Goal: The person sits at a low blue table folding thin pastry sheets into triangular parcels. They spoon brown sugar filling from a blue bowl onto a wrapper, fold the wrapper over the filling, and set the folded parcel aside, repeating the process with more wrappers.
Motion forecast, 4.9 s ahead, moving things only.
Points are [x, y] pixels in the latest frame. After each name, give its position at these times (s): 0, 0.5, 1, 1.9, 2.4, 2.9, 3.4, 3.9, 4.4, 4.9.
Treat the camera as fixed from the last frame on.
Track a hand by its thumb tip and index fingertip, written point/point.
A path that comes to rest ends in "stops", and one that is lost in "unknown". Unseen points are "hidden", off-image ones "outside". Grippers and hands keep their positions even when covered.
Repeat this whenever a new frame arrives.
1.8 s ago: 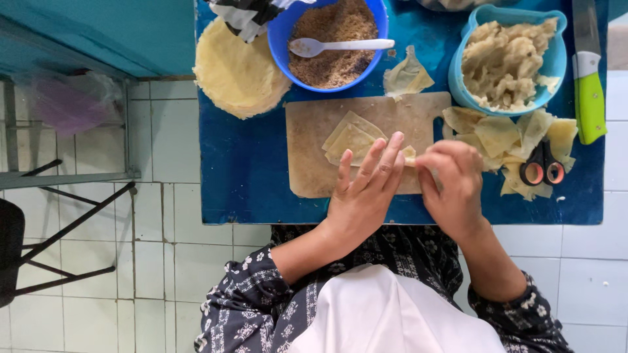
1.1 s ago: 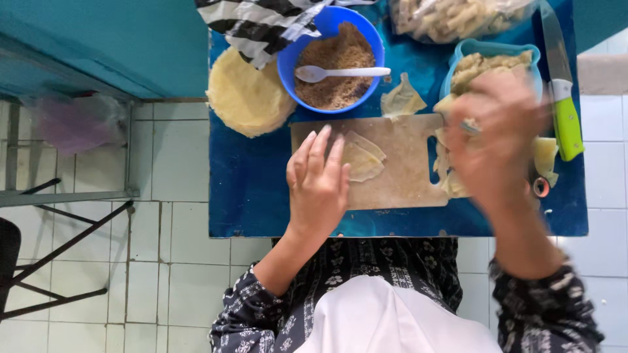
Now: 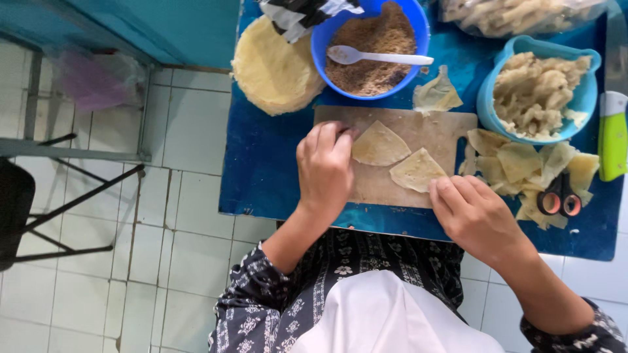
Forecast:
white plastic spoon: [379, 58] [379, 58] [374, 42] [415, 47] [472, 190] [436, 204] [443, 97] [378, 57] stops
left hand: [348, 150]/[353, 132] [397, 176]/[397, 171] [410, 182]/[414, 170] [411, 179]/[410, 157] [401, 180]/[404, 165] [405, 183]/[406, 155] [411, 178]/[418, 149] [415, 184]/[420, 162] [413, 183]/[413, 177] [415, 187]/[422, 170]
right hand: [448, 204]/[436, 184] [459, 81]/[468, 75] [389, 30]/[392, 26] [450, 27]/[439, 34] [503, 193]/[493, 195] [437, 236]/[439, 229] [467, 113]/[475, 107] [447, 51]/[444, 34] [442, 179]/[450, 177] [426, 178]/[433, 167]

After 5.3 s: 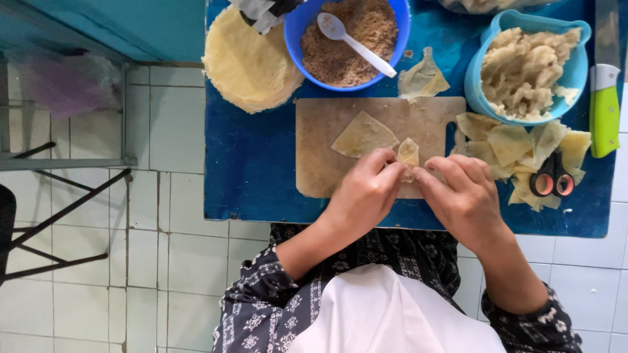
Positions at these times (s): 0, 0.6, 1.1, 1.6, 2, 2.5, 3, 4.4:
triangular pastry wrapper: [408, 159] [405, 151] [406, 145] [405, 146] [404, 144] [404, 157] [407, 163] hidden
left hand: [399, 180]/[402, 169] [392, 172]/[395, 166] [400, 153]/[391, 152] [395, 164]/[401, 153] [397, 155]/[395, 151] [398, 162]/[408, 138] [395, 181]/[406, 166] [354, 137]/[347, 118]
right hand: [425, 185]/[420, 173] [411, 170]/[414, 162] [410, 168]/[414, 155] [410, 167]/[412, 155] [404, 164]/[407, 155] [409, 160]/[412, 149] [417, 178]/[416, 172] outside

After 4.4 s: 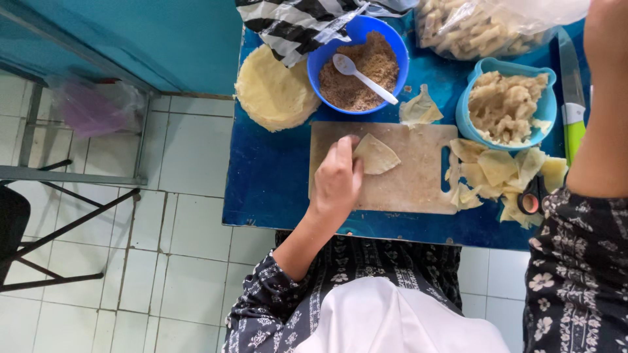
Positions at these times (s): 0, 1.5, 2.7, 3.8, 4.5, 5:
white plastic spoon: [364, 79] [349, 84] [410, 199] [363, 76] [367, 85] [367, 85]
triangular pastry wrapper: [376, 155] [383, 177] [369, 180] [374, 179] [367, 175] [368, 173]
left hand: [360, 160]/[354, 143] [379, 182]/[372, 179] [353, 184]/[350, 167] [367, 186]/[367, 177] [373, 195]/[366, 190] [370, 200]/[375, 189]
right hand: [558, 27]/[551, 18] [358, 85]/[357, 82] [436, 216]/[432, 207] [393, 61]/[389, 61] [403, 190]/[402, 184] [394, 212]/[387, 195]

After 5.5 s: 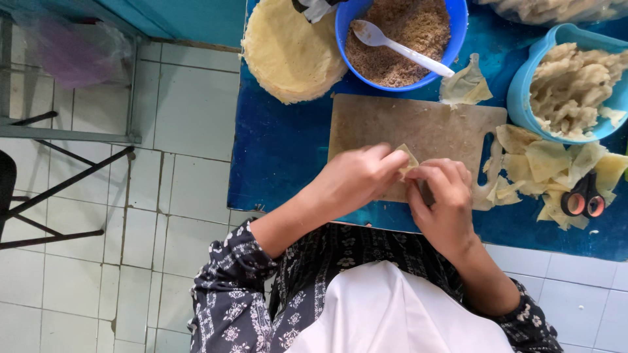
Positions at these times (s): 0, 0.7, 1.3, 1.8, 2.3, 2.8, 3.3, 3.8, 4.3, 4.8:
triangular pastry wrapper: [406, 163] [401, 158] [404, 158] [407, 147] [409, 139] [413, 139] [429, 102] [446, 116] hidden hidden
left hand: [395, 179]/[394, 169] [394, 168]/[384, 160] [384, 187]/[393, 153] [381, 154]/[389, 112] [344, 159]/[333, 116] [343, 158]/[334, 114] [344, 158]/[339, 112] [349, 156]/[341, 115] [287, 104]/[273, 74] [291, 101]/[280, 60]
right hand: [410, 180]/[412, 173] [408, 175]/[407, 168] [415, 182]/[413, 153] [408, 163]/[412, 138] [406, 158]/[415, 118] [418, 147]/[420, 122] [432, 112]/[438, 108] [456, 124]/[462, 117] [544, 24]/outside [413, 219]/[417, 213]

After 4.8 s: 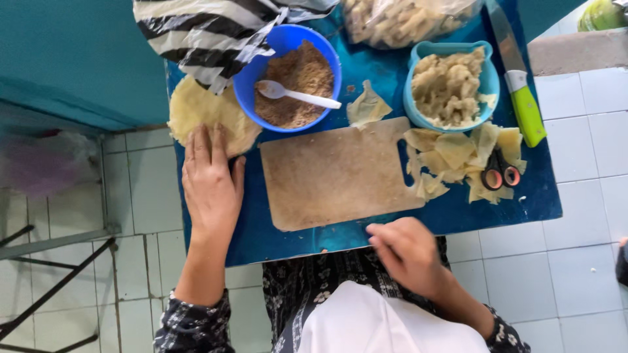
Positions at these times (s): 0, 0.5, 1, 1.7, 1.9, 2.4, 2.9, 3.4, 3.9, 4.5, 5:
triangular pastry wrapper: hidden [479, 140] [419, 199] [338, 180] [317, 150] [303, 176] stops
creased pastry wrapper: hidden hidden hidden hidden hidden hidden hidden [409, 151] [388, 158] [403, 162] [403, 162]
pale yellow pastry wrapper: hidden hidden hidden hidden hidden hidden [422, 125] [413, 158] [424, 166] [410, 179] [363, 190]
left hand: [238, 158]/[217, 127] [222, 149]/[200, 126] [407, 206]/[405, 168] [341, 175]/[337, 164] [307, 149]/[307, 142] [287, 199]/[296, 177] [341, 202]/[350, 187] [400, 162]/[394, 132] [382, 160]/[379, 131] [399, 186]/[397, 171] [345, 182]/[343, 174]
right hand: [377, 234]/[377, 227] [484, 141]/[481, 146] [439, 192]/[425, 186] [361, 160]/[355, 150] [342, 142]/[331, 132] [366, 202]/[351, 188] [432, 130]/[438, 133] [433, 144]/[426, 137] [439, 142]/[434, 134] [428, 169]/[435, 158] [392, 181]/[385, 170]

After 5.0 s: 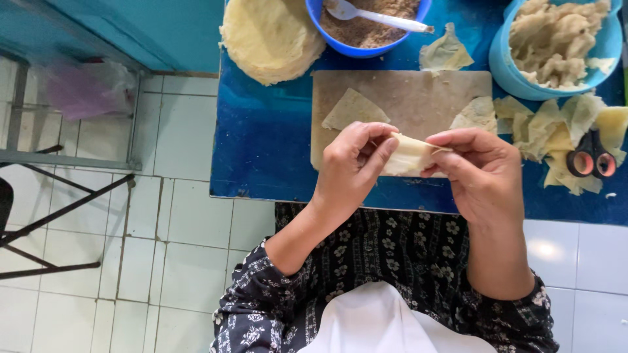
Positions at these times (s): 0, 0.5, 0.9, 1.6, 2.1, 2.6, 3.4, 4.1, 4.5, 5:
black and orange scissors: [591, 151] [591, 151] [591, 151] [591, 151] [562, 156] [596, 156] [487, 212] [479, 209] stops
pale yellow pastry wrapper: [409, 156] [417, 152] [390, 172] [398, 196] [420, 180] [439, 182] [429, 186] [424, 187] [431, 187] [431, 187]
left hand: [392, 141]/[392, 132] [381, 158]/[395, 141] [386, 182]/[398, 168] [404, 200]/[401, 195] [420, 186]/[425, 183] [431, 180]/[441, 176] [418, 176]/[430, 182] [407, 172]/[423, 179] [423, 180]/[433, 179] [424, 179]/[433, 181]
right hand: [443, 153]/[439, 140] [424, 161]/[422, 151] [428, 189]/[428, 177] [414, 198]/[415, 191] [548, 166]/[565, 157] [598, 187]/[614, 190] [494, 251]/[511, 215] [485, 246]/[499, 210] [479, 248]/[494, 212] [484, 249]/[494, 217]

